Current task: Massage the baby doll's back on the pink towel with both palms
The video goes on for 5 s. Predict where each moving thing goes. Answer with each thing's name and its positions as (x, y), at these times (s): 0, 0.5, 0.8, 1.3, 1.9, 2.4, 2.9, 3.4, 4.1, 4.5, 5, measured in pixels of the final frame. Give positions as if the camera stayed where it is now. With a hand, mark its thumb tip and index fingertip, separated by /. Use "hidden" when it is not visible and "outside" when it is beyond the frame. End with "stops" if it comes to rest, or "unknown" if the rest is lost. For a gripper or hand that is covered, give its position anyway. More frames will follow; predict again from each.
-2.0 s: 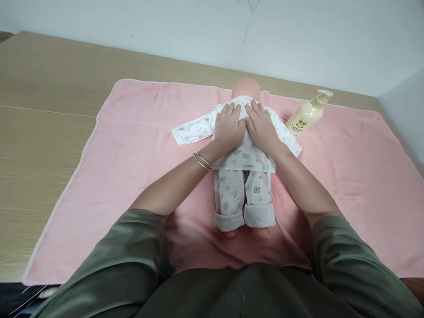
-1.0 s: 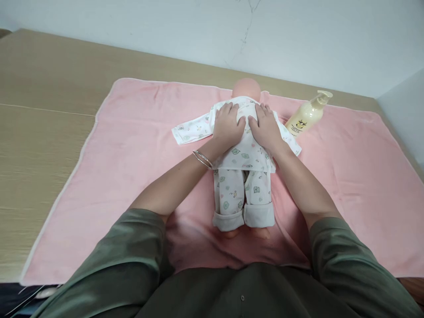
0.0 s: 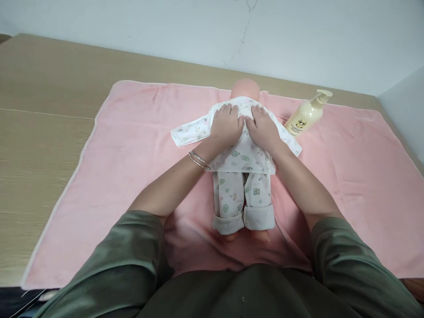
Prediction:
left hand: (242, 116)/(240, 108) (239, 113)/(236, 107) (242, 114)/(238, 106) (245, 121)/(242, 110) (246, 124)/(244, 112) (240, 114)/(242, 105) (241, 115)/(242, 105) (237, 118)/(242, 110) (240, 121)/(242, 108) (237, 117)/(240, 107) (236, 118)/(238, 107)
right hand: (247, 118)/(250, 109) (244, 125)/(246, 114) (246, 118)/(252, 106) (246, 121)/(251, 106) (249, 116)/(251, 107) (246, 127)/(247, 115) (246, 120)/(247, 105) (247, 123)/(251, 109) (248, 121)/(250, 110) (249, 116)/(250, 106) (244, 122)/(242, 109)

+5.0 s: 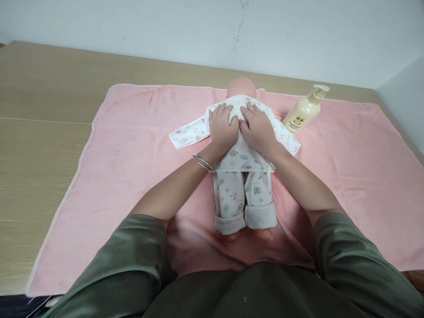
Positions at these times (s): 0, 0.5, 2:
left hand: (233, 117)/(235, 106) (233, 117)/(233, 106) (269, 92)/(278, 97)
right hand: (241, 120)/(239, 108) (247, 115)/(238, 100) (308, 83)/(299, 96)

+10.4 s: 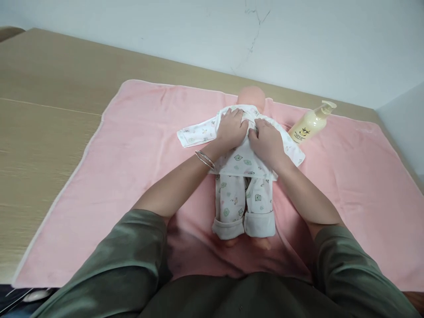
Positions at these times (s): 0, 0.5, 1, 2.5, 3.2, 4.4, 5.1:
left hand: (244, 120)/(242, 110) (252, 126)/(249, 125) (246, 120)/(246, 115) (253, 127)/(249, 116) (249, 120)/(248, 111) (250, 124)/(248, 113) (246, 123)/(247, 112)
right hand: (252, 128)/(249, 129) (255, 120)/(254, 116) (253, 125)/(252, 126) (259, 118)/(256, 117) (255, 125)/(253, 115) (253, 123)/(252, 110) (250, 127)/(253, 113)

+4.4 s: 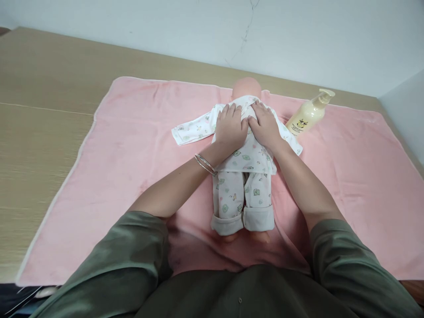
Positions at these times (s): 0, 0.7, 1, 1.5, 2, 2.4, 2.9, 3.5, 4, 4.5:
right hand: (249, 116)/(247, 103) (246, 121)/(248, 106) (247, 122)/(247, 107) (249, 117)/(250, 107) (249, 116)/(249, 108) (249, 117)/(252, 106) (247, 123)/(249, 112) (247, 116)/(248, 106) (246, 116)/(247, 105) (243, 117)/(246, 103)

